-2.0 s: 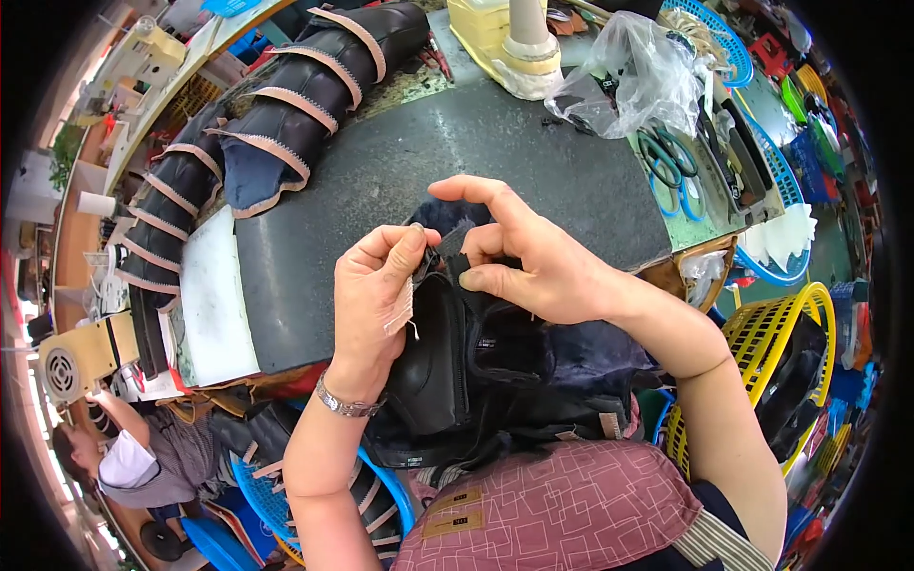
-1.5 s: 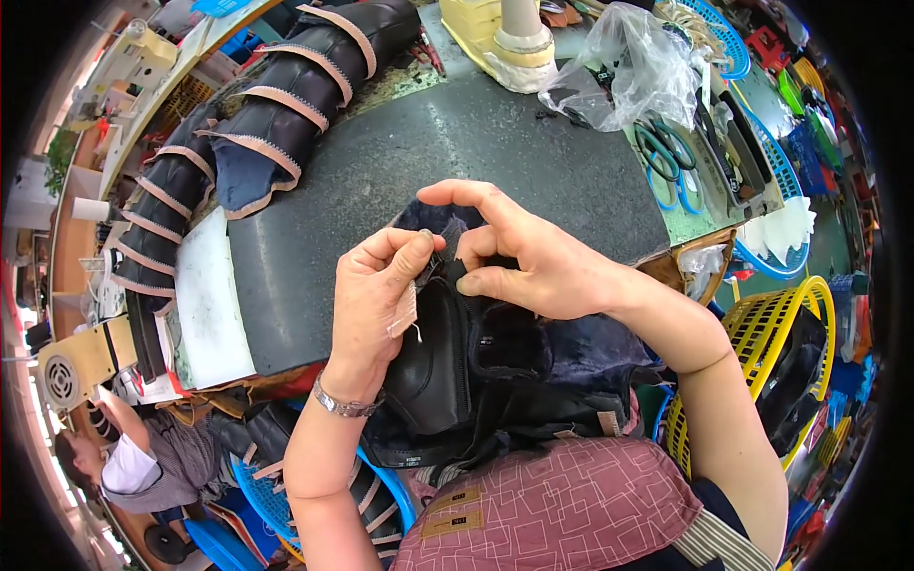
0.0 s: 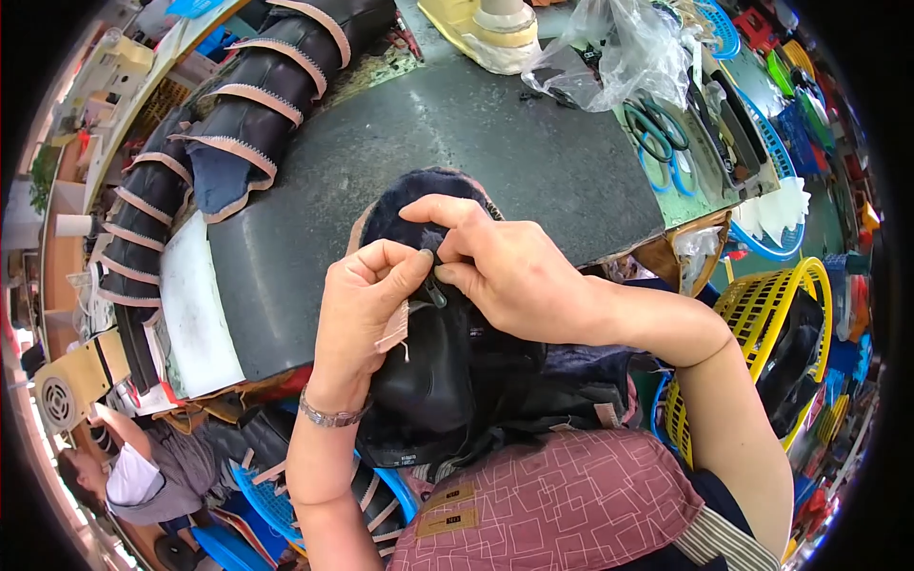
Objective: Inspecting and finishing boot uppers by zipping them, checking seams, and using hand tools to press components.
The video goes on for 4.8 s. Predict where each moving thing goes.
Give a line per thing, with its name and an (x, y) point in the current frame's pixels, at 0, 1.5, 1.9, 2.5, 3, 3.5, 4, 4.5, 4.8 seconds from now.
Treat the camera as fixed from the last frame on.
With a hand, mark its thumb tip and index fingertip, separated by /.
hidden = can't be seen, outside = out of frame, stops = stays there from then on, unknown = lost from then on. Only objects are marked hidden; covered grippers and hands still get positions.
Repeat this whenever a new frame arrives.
black fur-lined boot upper: (433, 343) (357, 235) (342, 301) (284, 266) (374, 240) (357, 257) (340, 255) (397, 262) (452, 286)
left hand: (420, 251)/(422, 262) (256, 192)/(277, 187) (357, 368)/(339, 323) (223, 265)/(220, 248) (272, 233)/(285, 233) (313, 331)/(308, 316) (288, 306)/(288, 298) (335, 184)/(336, 189) (417, 192)/(416, 194)
right hand: (445, 272)/(417, 212) (471, 329)/(452, 327) (396, 226)/(414, 77) (413, 336)/(386, 322) (479, 352)/(478, 327) (472, 317)/(449, 306) (501, 289)/(495, 290) (481, 346)/(454, 344) (454, 260)/(453, 249)

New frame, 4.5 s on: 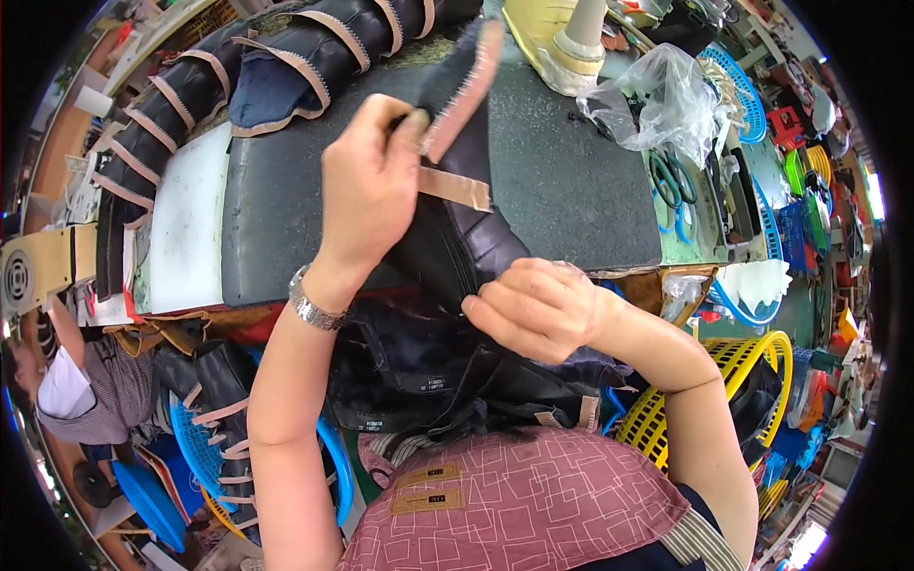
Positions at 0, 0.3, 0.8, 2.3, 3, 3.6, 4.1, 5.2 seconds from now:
black fur-lined boot upper: (450, 207) (492, 244) (512, 216) (483, 217) (500, 221) (489, 228) (493, 226) (501, 233)
left hand: (418, 121)/(414, 127) (486, 154)/(481, 158) (503, 177)/(507, 191) (460, 199)/(457, 218) (469, 228)/(442, 256) (454, 219)/(447, 241) (460, 232)/(439, 257) (475, 230)/(458, 252)
right hand: (496, 311)/(479, 298) (500, 222)/(507, 209) (525, 254)/(519, 232) (498, 245)/(487, 224) (496, 266)/(485, 246) (491, 285)/(476, 267) (491, 272)/(479, 253) (502, 276)/(492, 257)

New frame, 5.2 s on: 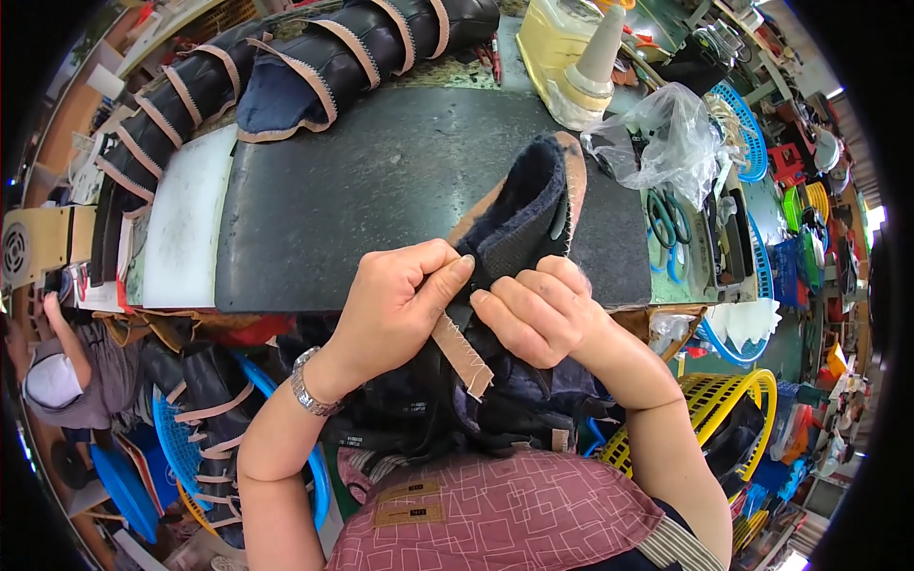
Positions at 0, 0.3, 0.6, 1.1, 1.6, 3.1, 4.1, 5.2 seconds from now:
black fur-lined boot upper: (493, 268) (495, 268) (490, 266) (483, 266) (477, 268) (473, 243) (425, 248) (271, 107)
left hand: (468, 265)/(450, 283) (463, 264)/(446, 285) (457, 263)/(437, 289) (447, 260)/(435, 283) (443, 254)/(432, 277) (493, 150)/(475, 159) (375, 313)/(385, 278) (258, 72)/(270, 72)
right hand: (491, 310)/(482, 293) (489, 311)/(477, 296) (485, 310)/(473, 293) (476, 310)/(463, 292) (484, 325)/(469, 305) (473, 266)/(490, 255) (516, 243)/(561, 141) (555, 405)/(525, 362)

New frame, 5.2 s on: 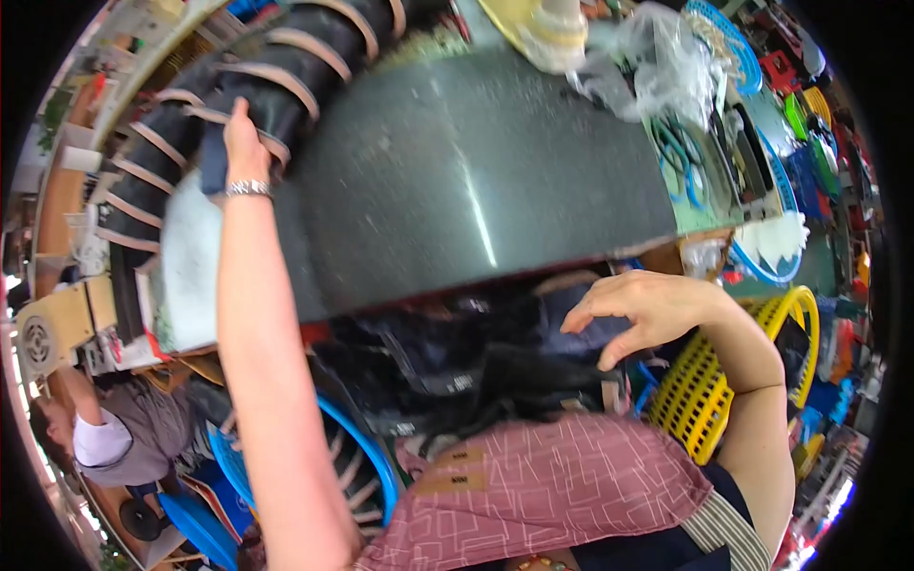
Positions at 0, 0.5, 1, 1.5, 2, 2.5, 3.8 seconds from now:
black fur-lined boot upper: (478, 335) (509, 344) (457, 212) (481, 208) (477, 199) (473, 212) (476, 221)
small black zipper slider: hidden hidden hidden (610, 102) (610, 132) (555, 163) (522, 163)
left hand: (234, 93)/(247, 89) (417, 361)/(452, 339) (283, 239)/(234, 142) (499, 199)/(514, 140) (519, 164)/(487, 189) (504, 176)/(493, 153) (506, 160)/(504, 158)
right hand: (604, 360)/(567, 319) (637, 369)/(609, 343) (652, 175)/(618, 154) (603, 112)/(611, 102) (606, 143)/(604, 128) (567, 157)/(547, 131) (521, 175)/(524, 129)

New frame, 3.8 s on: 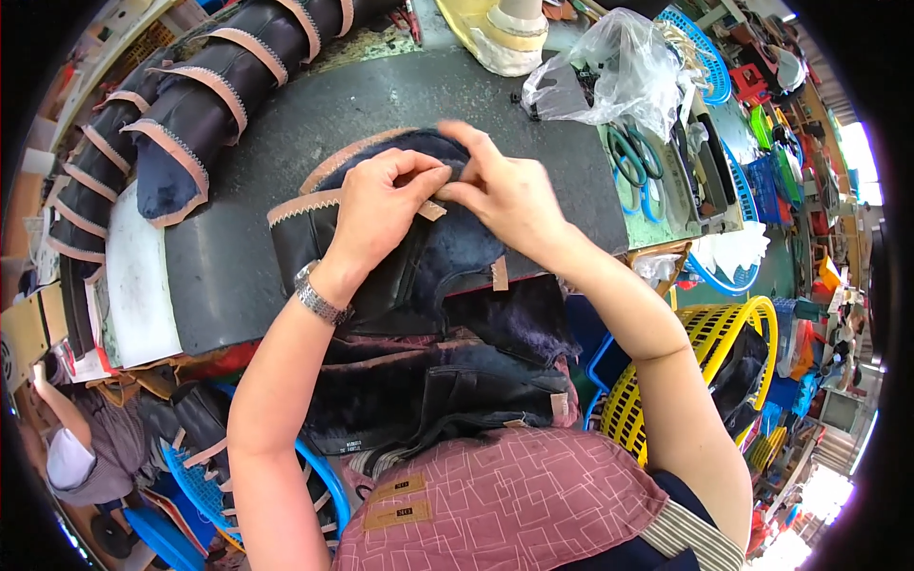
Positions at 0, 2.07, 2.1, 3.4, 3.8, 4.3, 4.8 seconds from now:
black fur-lined boot upper: (400, 243) (388, 296) (386, 297) (353, 187) (341, 253) (269, 316) (147, 169)
small black zipper slider: (453, 177) (421, 245) (419, 249) hidden (412, 140) (352, 179) hidden
left hand: (437, 173)/(435, 171) (411, 245)/(410, 255) (410, 244)/(410, 252) (274, 236)/(274, 197) (298, 337)/(307, 311) (330, 355)/(266, 297) (129, 149)/(143, 144)
right hand: (451, 190)/(457, 140) (424, 263)/(418, 224) (426, 264)/(418, 231) (437, 189)/(466, 121) (385, 204)/(398, 64) (338, 268)/(348, 113) (581, 342)/(556, 303)

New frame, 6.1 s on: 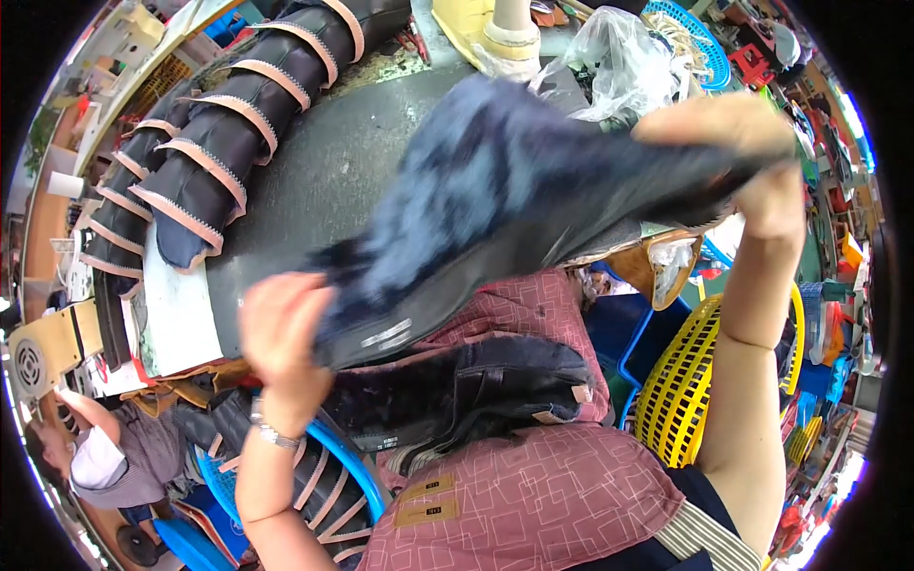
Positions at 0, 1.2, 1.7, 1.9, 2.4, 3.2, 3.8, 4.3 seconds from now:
black fur-lined boot upper: (493, 207) (441, 258) (437, 270) (437, 273) (441, 260) (443, 269) (440, 269) (404, 304)
small black zipper slider: hidden (501, 175) (460, 175) (452, 176) hidden hidden hidden hidden
left hand: (313, 330)/(304, 296) (446, 207)/(432, 180) (444, 191)/(440, 185) (444, 189)/(441, 186) (463, 191)/(461, 188) (470, 195)/(469, 196) (470, 194)/(469, 192) (405, 211)/(412, 215)
right hand: (658, 171)/(626, 143) (508, 162)/(499, 152) (461, 162)/(454, 154) (458, 178)/(453, 169) (545, 286)/(544, 277) (518, 302)/(519, 281) (521, 311)/(519, 297) (449, 248)/(451, 217)

